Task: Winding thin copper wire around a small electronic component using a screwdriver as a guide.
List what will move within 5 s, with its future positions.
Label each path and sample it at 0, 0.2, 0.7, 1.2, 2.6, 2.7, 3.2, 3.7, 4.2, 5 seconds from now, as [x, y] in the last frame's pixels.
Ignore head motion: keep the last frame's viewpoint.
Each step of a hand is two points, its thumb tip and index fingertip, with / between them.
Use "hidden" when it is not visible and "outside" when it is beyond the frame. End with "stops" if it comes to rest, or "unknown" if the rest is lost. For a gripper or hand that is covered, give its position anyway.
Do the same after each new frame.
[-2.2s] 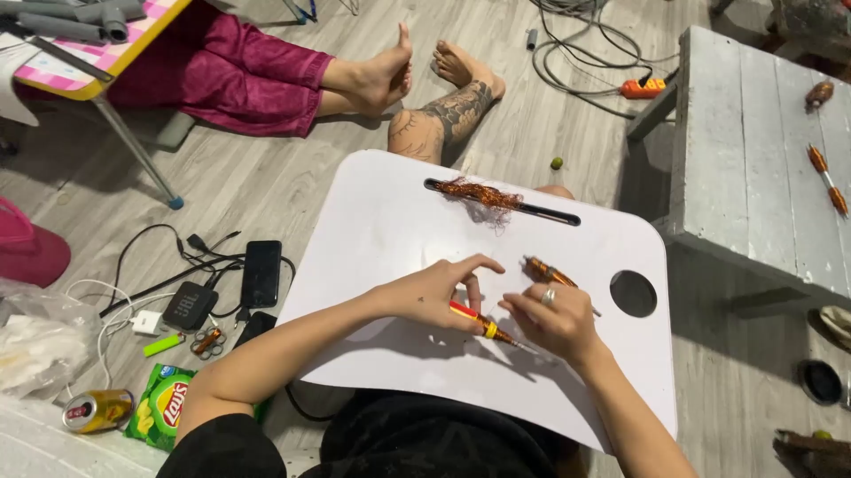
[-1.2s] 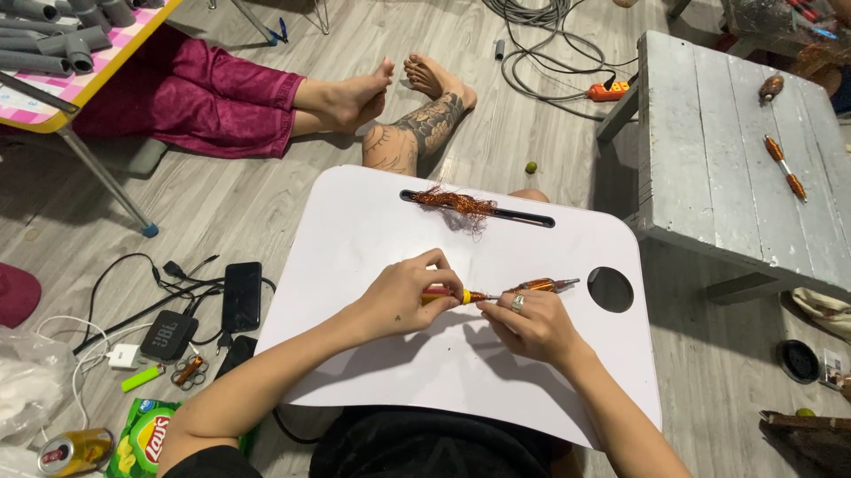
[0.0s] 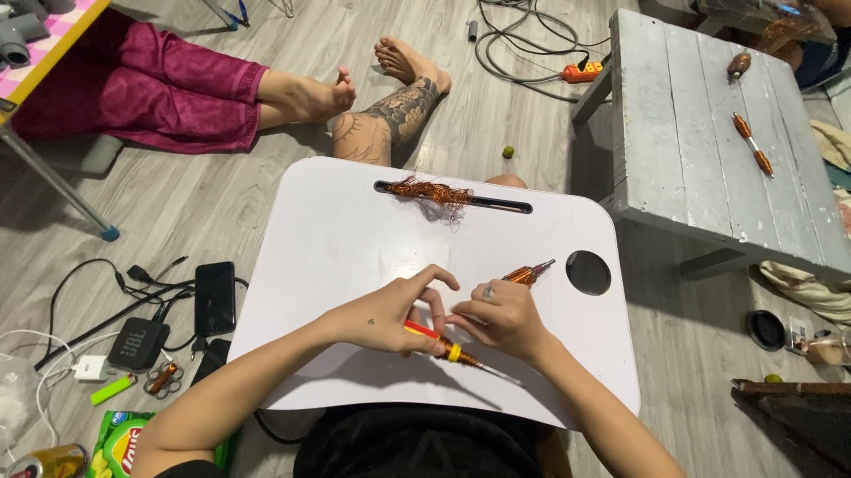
red and yellow screwdriver wound with copper wire: [453, 352] [444, 352] [427, 298] [453, 290] [440, 330] [435, 328] [421, 282] [446, 281] [455, 363] [437, 295]
copper-wound motor armature with metal shaft: [521, 278] [520, 275] [502, 270] [505, 270] [506, 265] [505, 267] [497, 272] [491, 270] [510, 272] [504, 290]
left hand: [439, 352]/[454, 293] [432, 352]/[445, 322] [415, 305]/[411, 298] [439, 298]/[434, 292] [428, 338]/[427, 317] [424, 336]/[421, 317] [410, 292]/[405, 287] [430, 293]/[425, 287] [436, 365]/[444, 331] [419, 307]/[419, 307]
right hand: [451, 313]/[461, 314] [450, 316]/[482, 318] [457, 320]/[455, 326] [452, 315]/[439, 318] [449, 293]/[464, 299] [447, 297]/[466, 303] [459, 297]/[463, 304] [457, 303]/[454, 311] [467, 307]/[458, 307] [460, 325]/[454, 327]

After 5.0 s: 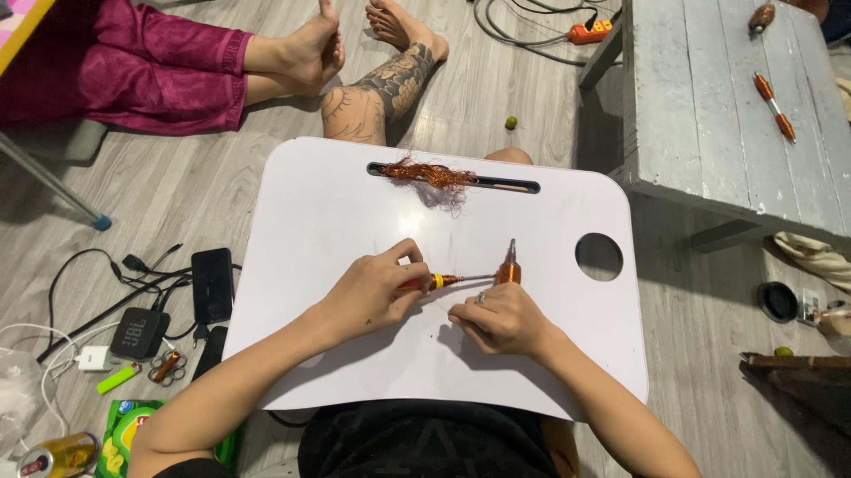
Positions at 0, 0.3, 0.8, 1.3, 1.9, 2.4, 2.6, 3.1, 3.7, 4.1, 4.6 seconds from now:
red and yellow screwdriver wound with copper wire: [437, 280] [437, 270] [447, 295] [460, 333] [445, 338] [440, 333] [442, 338] [434, 317] [430, 309] [442, 264] [435, 253]
copper-wound motor armature with metal shaft: [508, 274] [504, 278] [491, 273] [506, 266] [531, 275] [525, 277] [525, 277] [519, 283] [536, 285] [521, 290] [533, 313]
left hand: [419, 292]/[419, 293] [421, 284]/[419, 281] [430, 307]/[432, 272] [441, 342]/[452, 299] [429, 346]/[445, 289] [423, 338]/[435, 304] [427, 343]/[434, 313] [432, 331]/[429, 308] [434, 324]/[432, 304] [429, 280]/[430, 280] [430, 268]/[429, 244]
right hand: [461, 310]/[455, 313] [453, 314]/[447, 313] [449, 314]/[441, 314] [452, 312]/[455, 312] [437, 319]/[468, 299] [449, 302]/[456, 301] [448, 308]/[456, 306] [445, 306]/[463, 313] [461, 299]/[478, 310] [449, 299]/[451, 301] [440, 287]/[442, 279]

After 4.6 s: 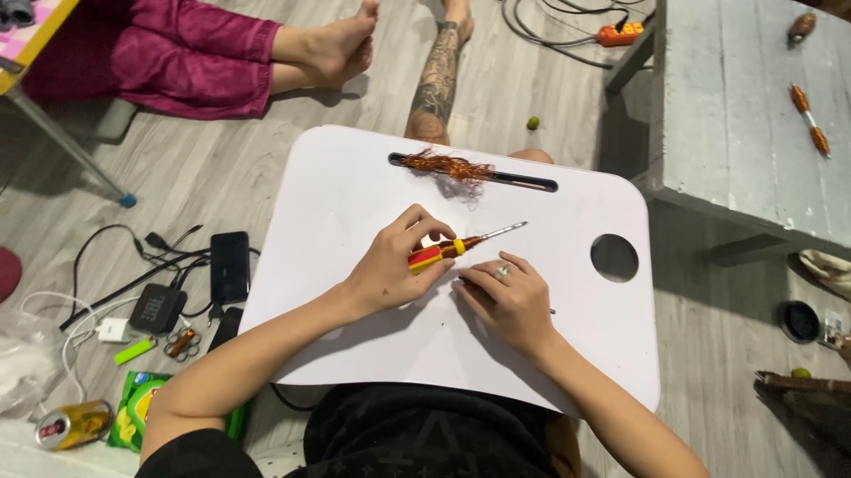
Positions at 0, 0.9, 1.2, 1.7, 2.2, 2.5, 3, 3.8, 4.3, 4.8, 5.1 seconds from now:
red and yellow screwdriver wound with copper wire: [457, 247] [470, 265] [477, 274] [472, 271] [468, 268] [466, 265] [464, 275] [463, 261] [458, 263] [464, 262] [470, 262]
copper-wound motor armature with metal shaft: [552, 312] [519, 259] [527, 262] [533, 266] [527, 263] [527, 271] [527, 276] [523, 271] [518, 260] stops
left hand: [452, 261]/[452, 237] [449, 255]/[466, 249] [462, 298]/[465, 261] [460, 277]/[466, 260] [464, 287]/[461, 263] [463, 280]/[463, 257] [469, 293]/[471, 273] [460, 267]/[474, 247] [456, 280]/[467, 253] [459, 277]/[468, 250] [460, 272]/[474, 245]
right hand: [460, 281]/[463, 273] [463, 284]/[460, 290] [475, 283]/[471, 291] [472, 283]/[470, 291] [464, 284]/[467, 293] [467, 285]/[466, 293] [459, 285]/[465, 293] [458, 282]/[458, 282] [463, 280]/[465, 283] [453, 276]/[457, 277] [455, 277]/[454, 281]

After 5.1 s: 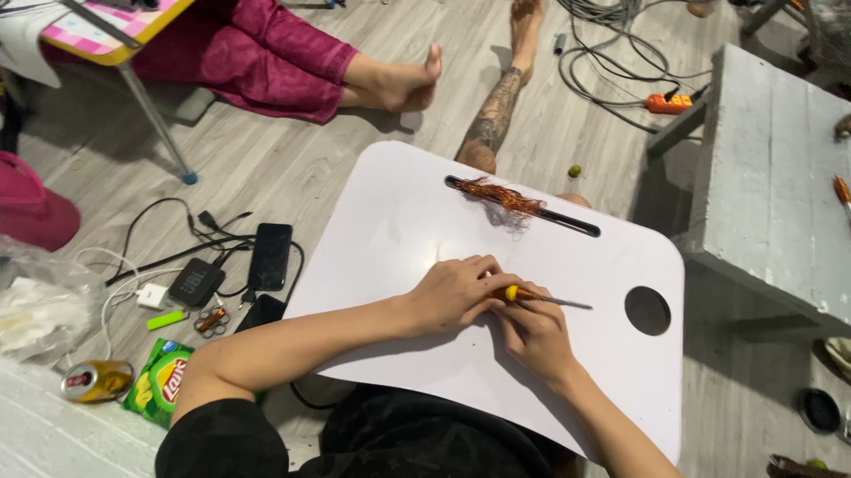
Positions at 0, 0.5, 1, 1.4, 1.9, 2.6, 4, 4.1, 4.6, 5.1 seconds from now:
left hand: [501, 302]/[517, 278] [501, 297]/[510, 276] [502, 297]/[507, 277] [499, 298]/[505, 280] [499, 297]/[504, 286] stops
right hand: [494, 306]/[492, 309] [495, 307]/[492, 308] [494, 306]/[492, 308] [496, 311]/[493, 314] [495, 313]/[493, 315] [496, 312]/[496, 317] [496, 302]/[502, 298] stops

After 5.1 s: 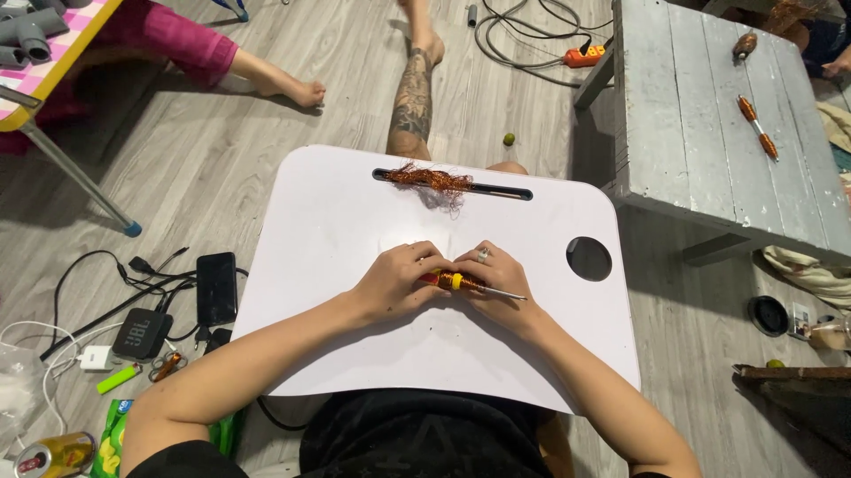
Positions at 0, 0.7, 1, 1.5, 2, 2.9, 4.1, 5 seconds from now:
red and yellow screwdriver wound with copper wire: [456, 281] [455, 283] [456, 281] [455, 282] [454, 280] [454, 271] [445, 320] [453, 279]
copper-wound motor armature with metal shaft: hidden hidden hidden hidden hidden hidden [550, 263] [517, 277]
left hand: [446, 290]/[453, 268] [450, 287]/[455, 271] [450, 288]/[456, 272] [451, 301]/[453, 272] [451, 291]/[451, 267] [449, 283]/[451, 264] [429, 328]/[436, 308] [440, 295]/[447, 271]
right hand: [451, 282]/[452, 273] [447, 287]/[454, 277] [448, 287]/[454, 276] [449, 290]/[454, 278] [443, 285]/[448, 285] [446, 283]/[453, 287] [464, 275]/[495, 288] [452, 295]/[454, 302]

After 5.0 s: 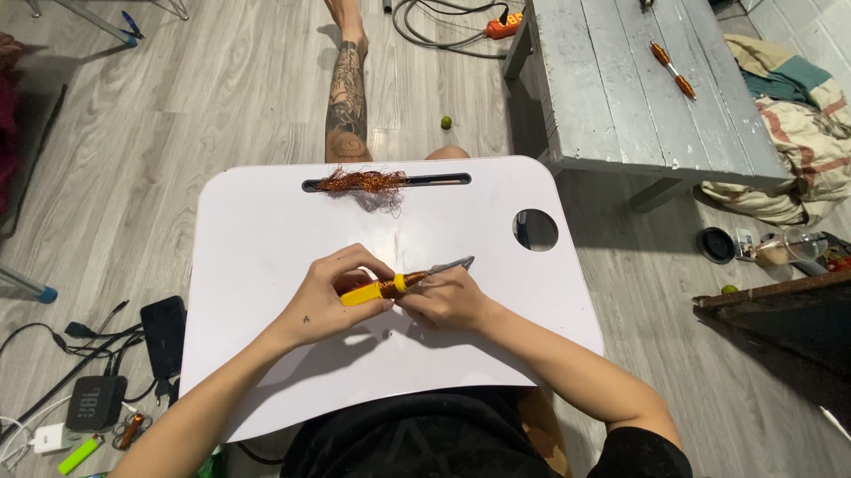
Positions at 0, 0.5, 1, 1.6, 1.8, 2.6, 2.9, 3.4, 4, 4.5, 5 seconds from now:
red and yellow screwdriver wound with copper wire: [399, 283] [396, 288] [408, 333] [396, 282] [403, 298] [402, 369] [405, 342] [373, 251] [401, 342] [400, 311] [370, 263]
copper-wound motor armature with metal shaft: [465, 267] [457, 260] [486, 250] [463, 273] [464, 271] [479, 261] [491, 264] [475, 282] [477, 273] [470, 282] [467, 280]
left hand: [389, 302]/[392, 276] [388, 299]/[391, 281] [398, 347]/[395, 302] [386, 300]/[390, 297] [394, 314]/[395, 306] [389, 376]/[403, 323] [397, 355]/[404, 311] [372, 265]/[369, 255] [391, 353]/[398, 282] [391, 327]/[393, 310] [364, 274]/[358, 276]
right hand: [404, 298]/[409, 304] [413, 319]/[412, 312] [411, 290]/[435, 291] [407, 311]/[407, 309] [399, 312]/[412, 317] [418, 303]/[422, 306] [410, 300]/[428, 299] [411, 321]/[427, 323] [407, 315]/[428, 315] [407, 312]/[421, 318] [404, 312]/[398, 304]

